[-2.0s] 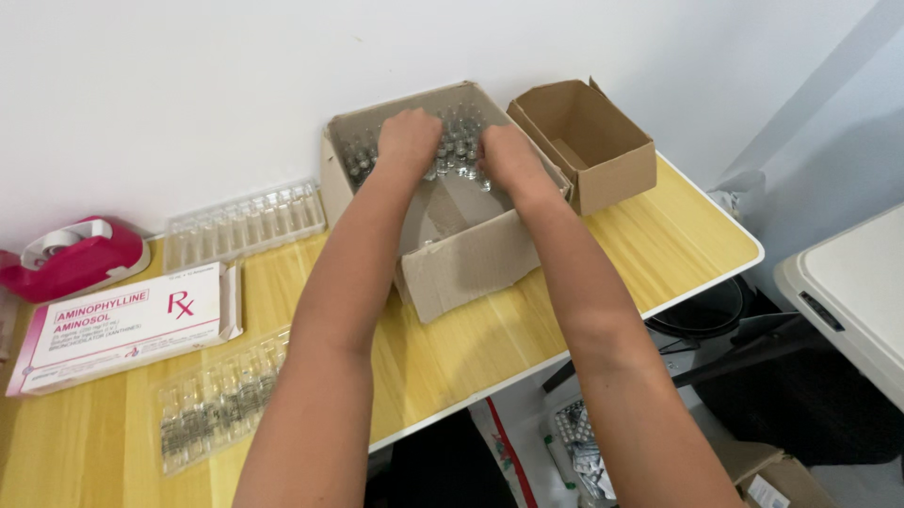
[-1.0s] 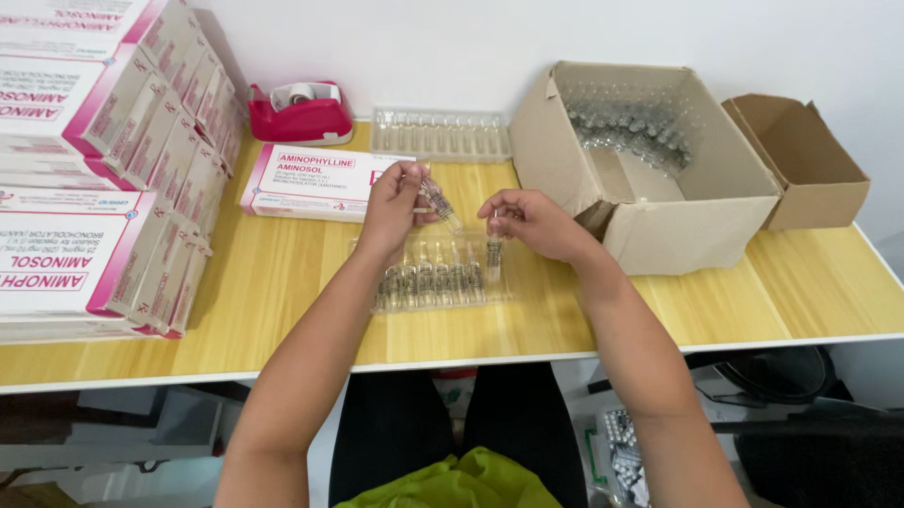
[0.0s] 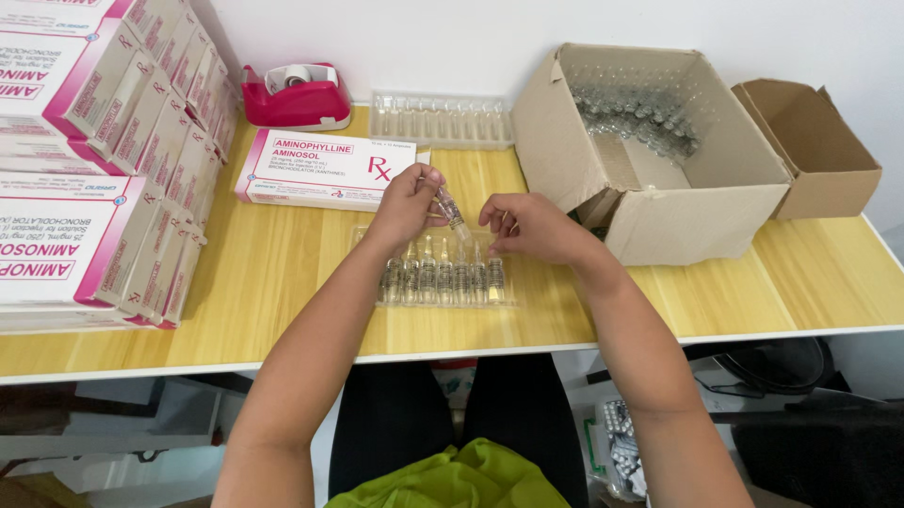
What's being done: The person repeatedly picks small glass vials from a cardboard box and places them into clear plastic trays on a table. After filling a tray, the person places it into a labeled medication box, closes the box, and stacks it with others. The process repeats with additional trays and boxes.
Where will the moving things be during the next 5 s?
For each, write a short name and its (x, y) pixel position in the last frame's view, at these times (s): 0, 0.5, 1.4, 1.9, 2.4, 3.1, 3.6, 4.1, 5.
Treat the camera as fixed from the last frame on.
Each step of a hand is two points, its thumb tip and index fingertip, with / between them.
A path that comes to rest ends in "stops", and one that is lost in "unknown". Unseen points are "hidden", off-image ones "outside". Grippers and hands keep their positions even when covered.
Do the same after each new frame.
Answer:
small glass vial: (451, 212) (464, 212) (483, 269) (492, 266) stops
small glass vial: hidden hidden hidden hidden hidden (693, 133) (554, 112) (457, 203) (617, 163)
small glass vial: hidden hidden hidden hidden hidden (709, 147) (680, 115) (505, 218) (635, 164)
left hand: (437, 176)/(442, 185) (461, 185)/(461, 186) (484, 262)/(479, 229) (492, 257)/(484, 225) (696, 123)/(692, 109) (717, 105)/(714, 96) (555, 56)/(555, 66) (445, 166)/(458, 171) (630, 123)/(635, 123)
right hand: (496, 250)/(490, 228) (470, 220)/(467, 195) (502, 248)/(496, 218) (529, 237)/(521, 199) (763, 113)/(756, 109) (735, 125)/(731, 124) (710, 85)/(708, 82) (516, 184)/(503, 171) (649, 146)/(654, 141)

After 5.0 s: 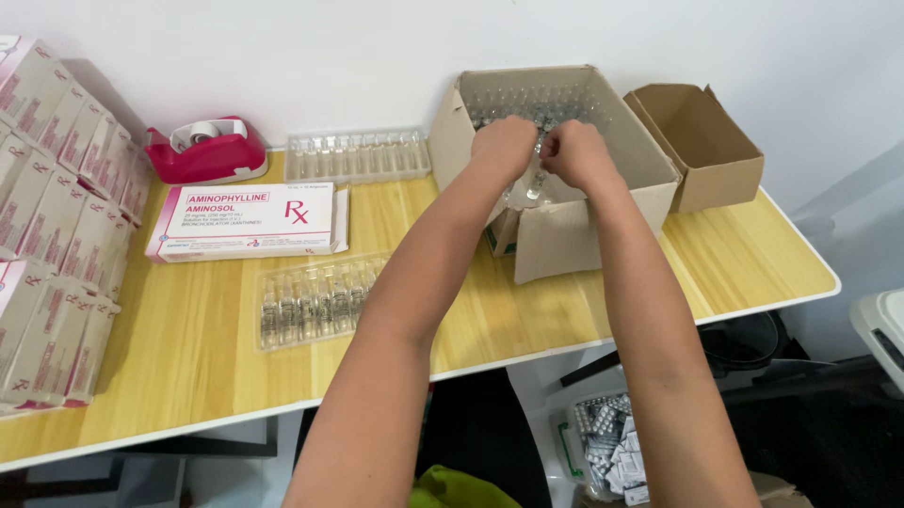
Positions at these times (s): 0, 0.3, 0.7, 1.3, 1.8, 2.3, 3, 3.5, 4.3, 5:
pink and white medication box: (244, 220) (244, 220) (244, 220) (244, 220) (244, 220) (244, 220) (246, 225) (239, 224) (225, 219) (226, 231)
left hand: (518, 145)/(525, 144) (519, 149)/(528, 145) (524, 144)/(534, 139) (324, 506)/(345, 481) outside (291, 251)/(276, 216) (316, 277)/(317, 273) (319, 242)/(314, 235) (316, 219)/(323, 190) (321, 229)/(321, 202)
right hand: (545, 162)/(549, 157) (543, 163)/(547, 157) (542, 156)/(547, 145) (346, 201)/(348, 194) (346, 229)/(350, 223) (354, 234)/(357, 224) (372, 326)/(337, 271) (347, 255)/(341, 242) (355, 250)/(343, 241) (344, 244)/(327, 223)

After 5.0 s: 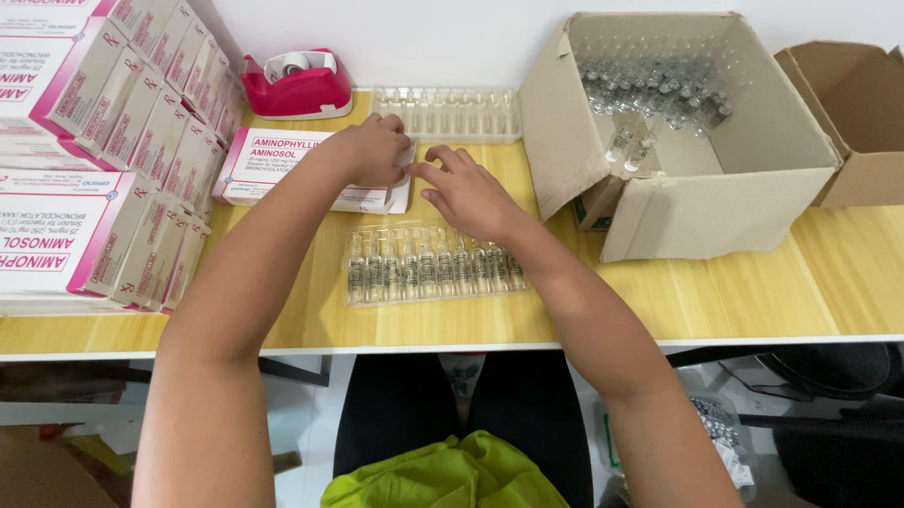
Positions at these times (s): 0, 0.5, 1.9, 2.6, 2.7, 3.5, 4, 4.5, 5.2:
clear plastic tray of vials: (436, 262) (436, 262) (467, 246) (471, 238) (470, 237) (468, 244) (462, 233) (465, 227) (460, 216)
pink and white medication box: (308, 169) (305, 172) (305, 177) (301, 193) stops
left hand: (401, 176)/(404, 148) (393, 195)/(394, 163) (377, 233)/(407, 169) (368, 265)/(405, 179) (369, 266)/(404, 181) (364, 273)/(403, 175) (361, 268)/(396, 175) (364, 263)/(395, 172) (377, 248)/(393, 171)
right hand: (425, 194)/(411, 170) (425, 202)/(417, 191) (476, 285)/(442, 222) (466, 285)/(437, 215) (465, 287)/(434, 216) (467, 293)/(430, 223) (462, 278)/(422, 214) (468, 271)/(430, 207) (461, 262)/(428, 199)

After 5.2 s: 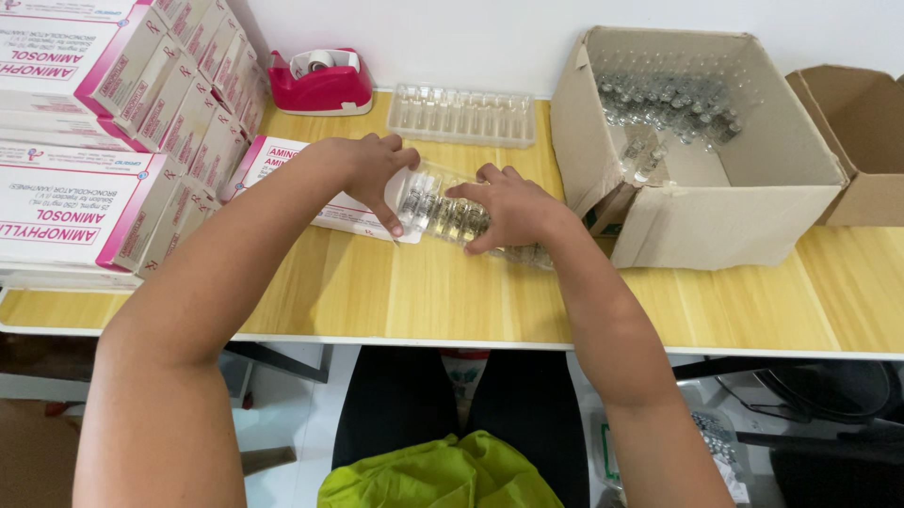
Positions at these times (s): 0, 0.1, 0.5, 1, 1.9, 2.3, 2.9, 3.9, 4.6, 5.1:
clear plastic tray of vials: (473, 216) (473, 215) (475, 220) (475, 227) (437, 213) (429, 205) hidden hidden hidden hidden
pink and white medication box: (319, 188) (320, 188) (321, 188) (321, 188) (320, 186) (343, 192) (413, 97) (440, 100) (455, 94) (455, 96)
left hand: (393, 241)/(411, 168) (396, 238)/(405, 179) (402, 182)/(418, 174) (397, 180)/(418, 178) (360, 246)/(404, 156) (384, 248)/(417, 153) (443, 119)/outside (447, 84)/(342, 19) (462, 95)/(356, 24) (464, 96)/(362, 25)
right hand: (474, 258)/(446, 196) (473, 258)/(446, 194) (475, 263)/(448, 198) (479, 269)/(443, 209) (464, 277)/(453, 175) (437, 203)/(452, 158) (486, 126)/(487, 91) (399, 44)/(402, 30) (416, 42)/(416, 31) (409, 51)/(396, 34)

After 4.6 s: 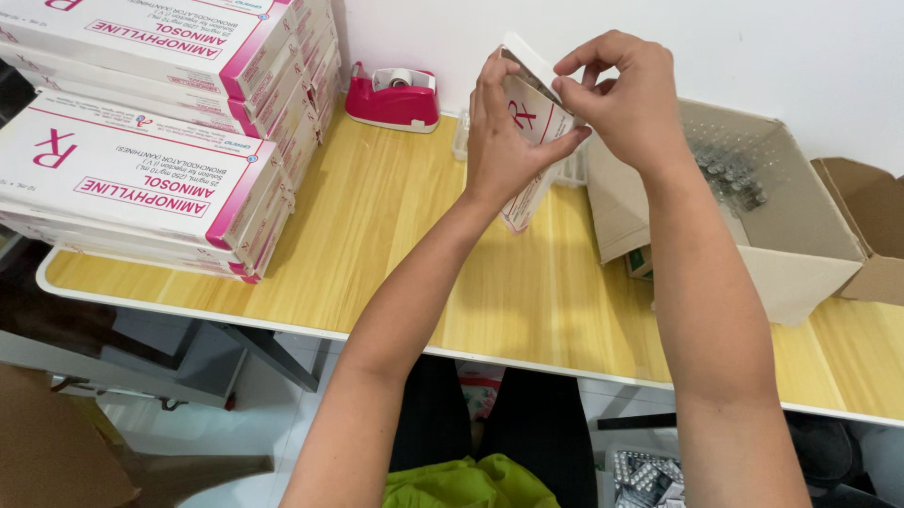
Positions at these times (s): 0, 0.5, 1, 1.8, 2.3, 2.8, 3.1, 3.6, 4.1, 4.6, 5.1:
pink and white medication box: (534, 130) (535, 131) (538, 131) (363, 123) (105, 160) (138, 160) (123, 156) stops
pink and white medication box: hidden hidden hidden hidden hidden hidden hidden outside outside outside (292, 327)
left hand: (586, 135)/(511, 59) (587, 136)/(518, 61) (585, 141)/(498, 49) (279, 87)/(194, 69) (70, 185)/outside (79, 169)/outside outside outside outside outside (331, 404)/(364, 365)
right hand: (563, 84)/(565, 75) (560, 91)/(552, 74) (557, 116)/(550, 86) (586, 156)/(624, 116) (531, 180)/(562, 136) (493, 205)/(508, 162) (257, 343)/(238, 327) outside outside outside (459, 270)/(414, 226)

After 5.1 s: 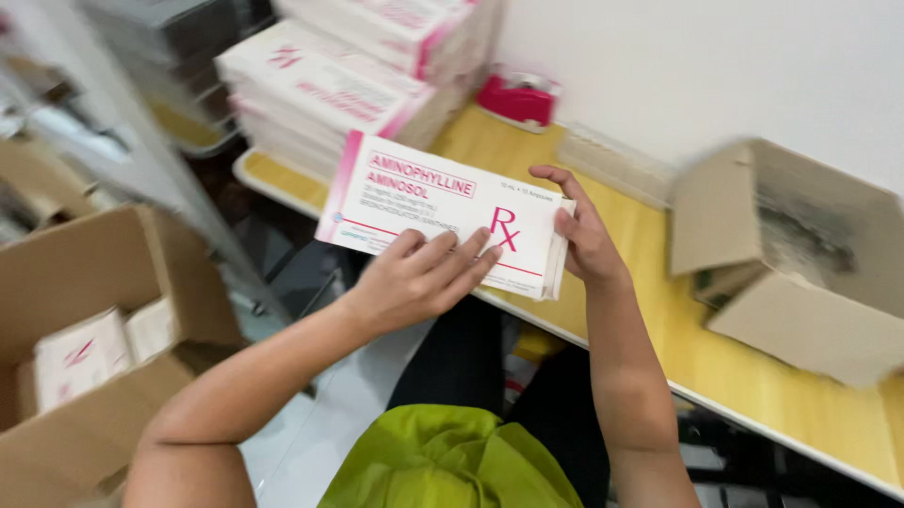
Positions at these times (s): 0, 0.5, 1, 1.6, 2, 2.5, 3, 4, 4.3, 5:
pink and white medication box: (445, 214) (543, 208) (501, 173) stops
empty clear plastic tray: hidden hidden (629, 151) (618, 164) (614, 167) (613, 161) (643, 120) (595, 277) (583, 292) (583, 292)
small glass vial: hidden hidden hidden hidden hidden hidden hidden (773, 241) (773, 241) (804, 232)
left hand: (462, 267)/(496, 242) (574, 260)/(618, 231) (612, 170)/(605, 142) (596, 180)/(608, 175) (601, 182)/(611, 179) (595, 178)/(612, 165) (587, 187)/(601, 173) (612, 148)/(614, 138) (741, 181)/(748, 168) (817, 210)/(810, 213)
right hand: (569, 208)/(540, 174) (627, 220)/(633, 203) (629, 165)/(631, 164) (614, 178)/(620, 179) (621, 169)/(624, 176) (625, 160)/(623, 166) (686, 125)/(674, 137) (635, 298)/(646, 285) (811, 258)/(822, 254) (817, 249)/(822, 244)

